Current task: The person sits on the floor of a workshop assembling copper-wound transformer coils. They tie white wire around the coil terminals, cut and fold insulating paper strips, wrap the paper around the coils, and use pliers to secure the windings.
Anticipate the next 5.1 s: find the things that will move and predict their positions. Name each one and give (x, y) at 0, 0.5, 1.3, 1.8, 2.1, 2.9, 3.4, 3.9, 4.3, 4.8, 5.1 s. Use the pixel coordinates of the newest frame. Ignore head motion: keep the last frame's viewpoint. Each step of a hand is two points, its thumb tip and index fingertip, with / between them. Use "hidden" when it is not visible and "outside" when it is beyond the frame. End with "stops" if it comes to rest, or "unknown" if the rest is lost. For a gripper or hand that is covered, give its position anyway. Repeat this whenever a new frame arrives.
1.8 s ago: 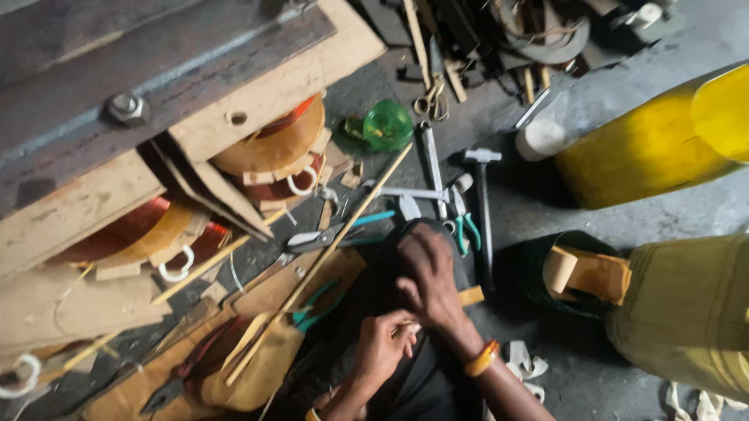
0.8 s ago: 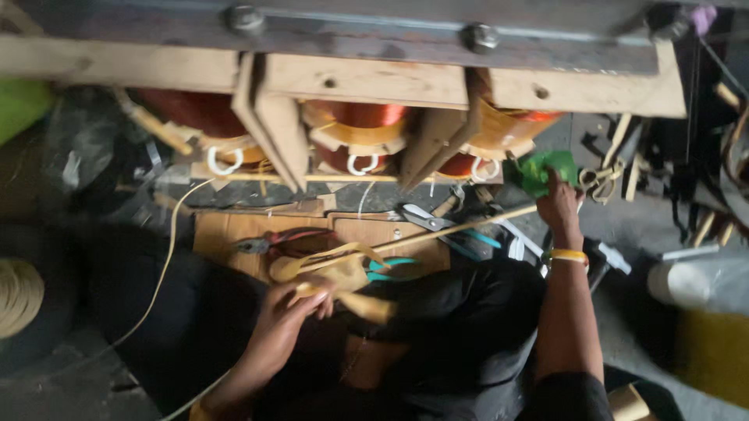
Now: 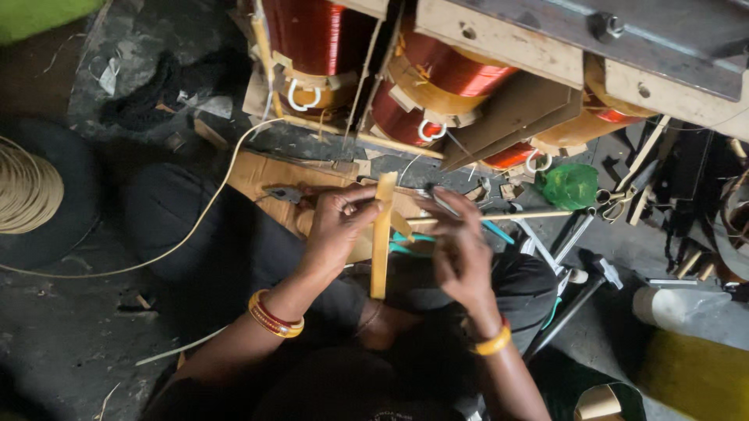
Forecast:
narrow folded tan paper strip: (382, 236) (337, 244) (333, 177) (307, 153) (311, 150) (311, 105) (318, 116) (312, 102) (308, 106) (302, 107) (293, 103)
left hand: (382, 205)/(388, 191) (341, 212)/(347, 196) (308, 116)/(304, 92) (290, 96)/(288, 79) (297, 95)/(294, 83) (296, 118)/(302, 110) (299, 117)/(298, 98) (310, 132)/(301, 108) (310, 111)/(303, 106) (308, 120)/(298, 107) (300, 119)/(297, 106)
right hand: (444, 242)/(438, 232) (382, 224)/(358, 214) (335, 142)/(329, 139) (305, 108)/(292, 95) (303, 115)/(295, 103) (319, 108)/(310, 109) (318, 125)/(316, 116) (314, 110)/(316, 103) (320, 120)/(308, 118) (311, 118)/(291, 96) (308, 116)/(289, 102)

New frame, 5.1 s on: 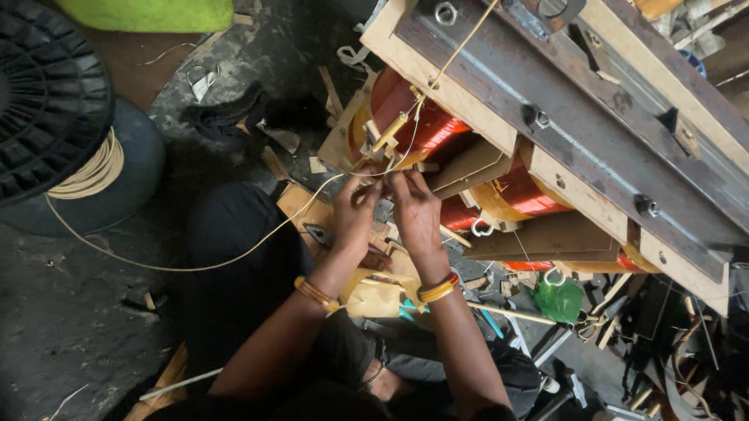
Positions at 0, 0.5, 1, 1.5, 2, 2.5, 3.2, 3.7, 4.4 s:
narrow folded tan paper strip: (385, 174) (383, 181) (384, 193) (387, 190) (376, 216) (392, 191) (410, 158) (401, 164) (374, 207)
left hand: (379, 185)/(381, 175) (378, 181)/(383, 187) (366, 191)/(375, 209) (387, 193)/(384, 191) (389, 189)/(389, 192) (383, 185)/(382, 174) (387, 177)/(385, 173) (371, 182)/(375, 168) (380, 194)/(376, 191)

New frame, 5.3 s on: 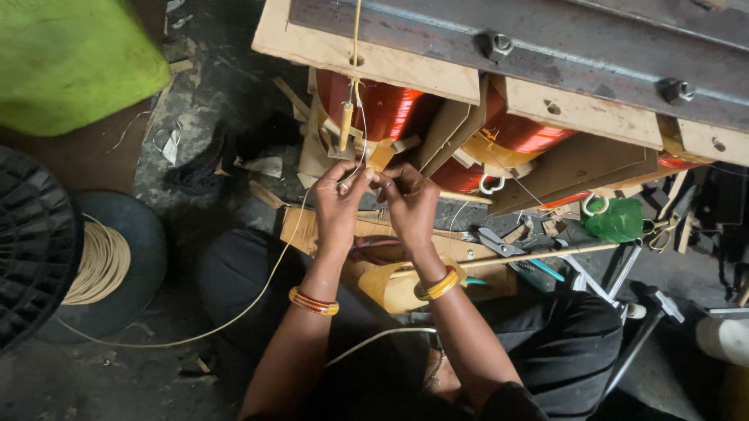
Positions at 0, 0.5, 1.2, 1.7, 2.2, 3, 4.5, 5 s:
narrow folded tan paper strip: (380, 157) (387, 152) (369, 178) (367, 193) (375, 182) (383, 156) (372, 181) (370, 171)
left hand: (369, 173)/(368, 169) (364, 176)/(362, 159) (365, 188)/(357, 180) (366, 182)/(364, 193) (351, 169)/(363, 171) (366, 168)/(362, 163) (357, 169)/(363, 164) (361, 168)/(356, 169)
right hand: (377, 176)/(380, 176) (375, 185)/(376, 160) (377, 177)/(370, 171) (385, 197)/(380, 186) (386, 191)/(386, 181) (371, 193)/(378, 161) (379, 174)/(374, 168) (374, 190)/(379, 176)

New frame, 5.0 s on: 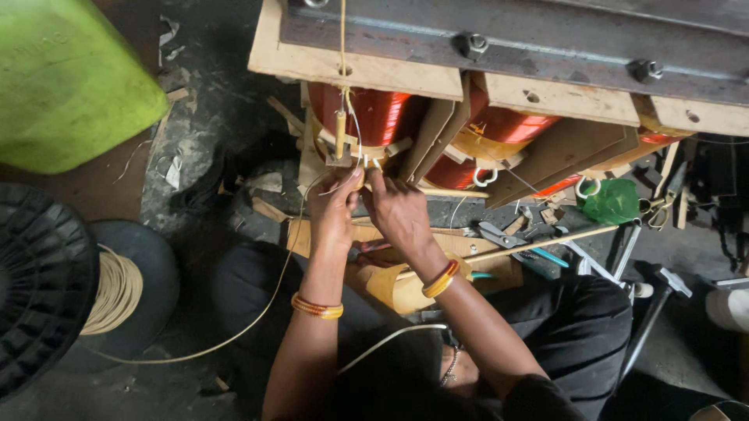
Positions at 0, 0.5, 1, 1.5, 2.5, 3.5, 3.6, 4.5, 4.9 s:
left hand: (358, 173)/(354, 175) (355, 177)/(357, 167) (345, 170)/(348, 168) (359, 173)/(357, 165) (363, 173)/(362, 165) (366, 177)/(368, 167) (367, 176)/(369, 166) (369, 178)/(363, 166) (359, 179)/(360, 175)
right hand: (373, 193)/(376, 179) (375, 190)/(374, 173) (535, 238)/(538, 226) (600, 194)/(613, 180) (500, 245)/(506, 227) (380, 174)/(376, 168) (383, 176)/(382, 170) (366, 193)/(364, 166) (371, 191)/(365, 176)

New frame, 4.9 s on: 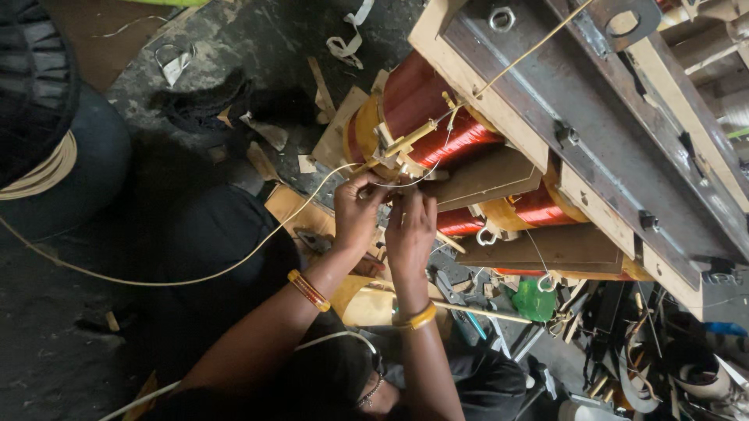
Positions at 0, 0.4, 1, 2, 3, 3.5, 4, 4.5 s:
curled tan insulating paper sheet: (364, 303) (364, 303) (364, 303) (364, 303) (364, 303) (367, 300) (432, 333) (451, 359)
left hand: (390, 184)/(394, 181) (386, 187)/(388, 175) (396, 188)/(401, 175) (395, 182)/(397, 178) (389, 182)/(391, 174) (385, 175)/(388, 170) (436, 330)/(442, 314) (460, 343)/(451, 337)
right hand: (398, 202)/(403, 185) (395, 195)/(405, 191) (409, 188)/(413, 188) (406, 193)/(406, 185) (435, 265)/(438, 247) (414, 300)/(430, 293) (476, 344)/(477, 338) (518, 385)/(514, 384)

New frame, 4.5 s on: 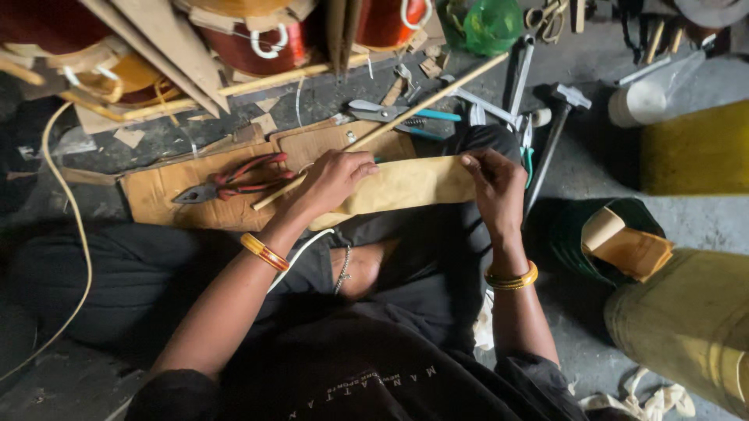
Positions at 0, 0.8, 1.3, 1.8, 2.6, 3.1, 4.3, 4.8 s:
curled tan insulating paper sheet: (380, 191) (295, 198) (327, 212) stops
tan paper strip: hidden (466, 188) (475, 205) (480, 210) (481, 217) (485, 214) (308, 176) (317, 193)
left hand: (376, 170)/(369, 169) (437, 179)/(439, 172) (445, 188)/(461, 190) (456, 204)/(459, 189) (449, 202)/(460, 198) (452, 206)/(461, 205) (288, 228)/(293, 220) (283, 231)/(301, 205)
right hand: (463, 158)/(463, 159) (511, 184)/(508, 185) (512, 220)/(511, 215) (516, 217)/(527, 203) (523, 228)/(514, 222) (516, 222)/(517, 218) (505, 45)/outside (481, 35)/outside

